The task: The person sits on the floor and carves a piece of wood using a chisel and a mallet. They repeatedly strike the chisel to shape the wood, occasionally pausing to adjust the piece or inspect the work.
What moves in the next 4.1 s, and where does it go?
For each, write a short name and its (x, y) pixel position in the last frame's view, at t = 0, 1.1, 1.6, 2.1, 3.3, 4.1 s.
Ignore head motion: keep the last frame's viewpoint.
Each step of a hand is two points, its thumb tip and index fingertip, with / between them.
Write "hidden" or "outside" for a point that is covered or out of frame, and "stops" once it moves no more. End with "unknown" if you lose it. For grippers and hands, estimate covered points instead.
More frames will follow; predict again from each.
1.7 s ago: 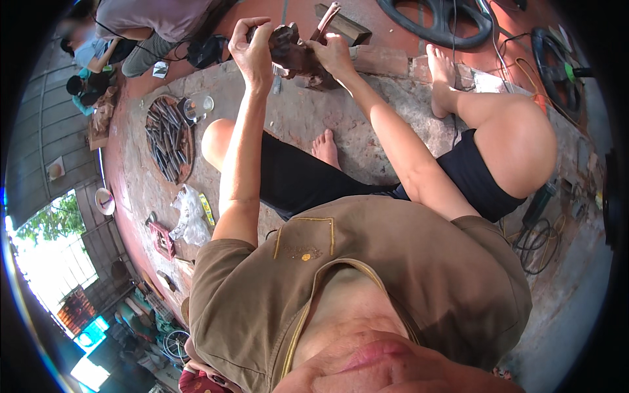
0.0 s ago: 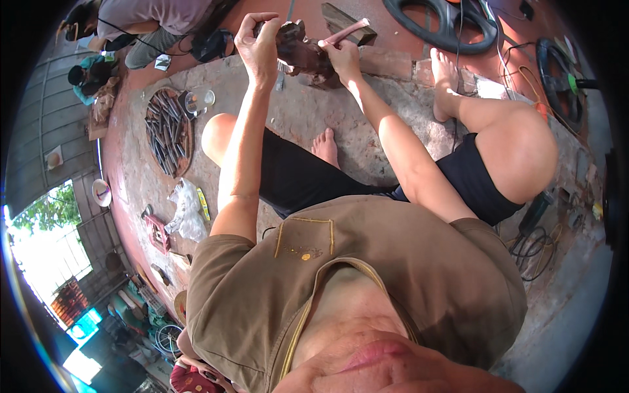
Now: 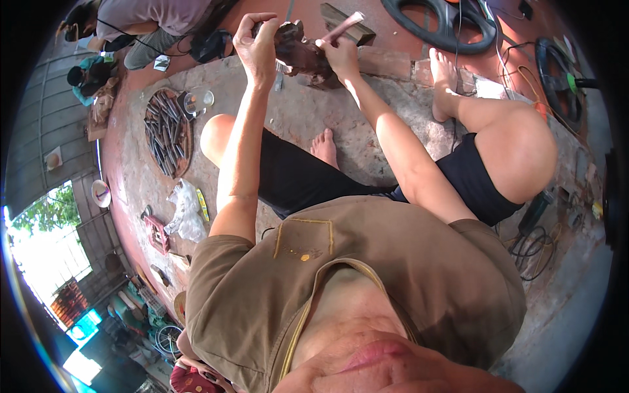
slim reddish-brown hand tool: (341, 28) (353, 43) (353, 48) (351, 43) (345, 40) (343, 40)
left hand: (273, 19)/(275, 18) (273, 19)/(274, 16) (273, 20)/(273, 16) (274, 19)/(274, 15) (274, 18)/(274, 15) (262, 9)/(264, 5)
right hand: (318, 43)/(322, 42) (325, 49)/(328, 51) (324, 49)/(327, 51) (328, 47)/(335, 50) (315, 44)/(314, 49) (310, 51)/(312, 55)

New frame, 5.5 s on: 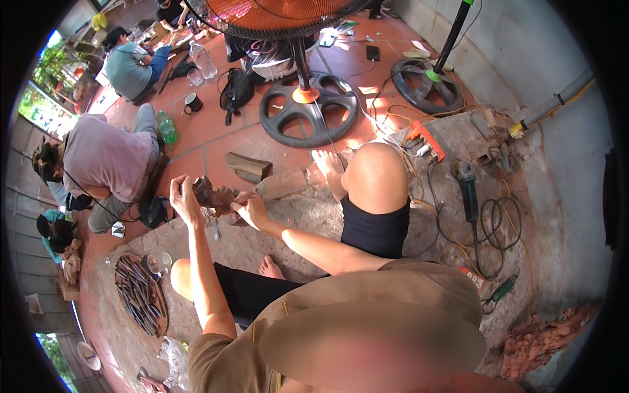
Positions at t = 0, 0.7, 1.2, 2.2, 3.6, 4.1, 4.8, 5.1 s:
slim reddish-brown hand tool: (245, 197) (245, 208) (247, 204) (252, 184) (258, 179) (252, 178) (249, 181) (248, 182)
left hand: (187, 178)/(190, 178) (189, 179)/(191, 180) (189, 179)/(191, 181) (190, 180)/(192, 182) (194, 176)/(194, 174) (190, 174)/(188, 169) (186, 175)/(183, 170) (184, 174)/(179, 170)
right hand: (233, 204)/(236, 204) (235, 223)/(240, 221) (238, 214)/(242, 213) (237, 199)/(241, 202) (240, 191)/(243, 197) (236, 194)/(241, 197) (235, 199)/(239, 199) (231, 196)/(235, 195)

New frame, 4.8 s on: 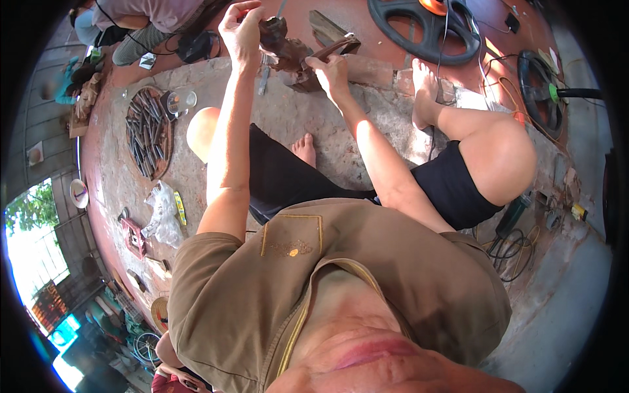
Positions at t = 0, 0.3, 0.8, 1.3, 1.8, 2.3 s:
dark carved wooden figure: (289, 53) (287, 52) (270, 50) (278, 44) stops
slim reddish-brown hand tool: (333, 47) (331, 47) (321, 38) (302, 72) (324, 48) (319, 61)
left hand: (260, 9)/(257, 3) (258, 7)/(253, 1) (233, 11)/(229, 6) (236, 3)/(234, 1) outside outside
right hand: (307, 59)/(311, 61) (303, 54)/(307, 55) (295, 45)/(298, 46) (287, 69)/(294, 72) (300, 42)/(305, 44) (298, 57)/(302, 59)

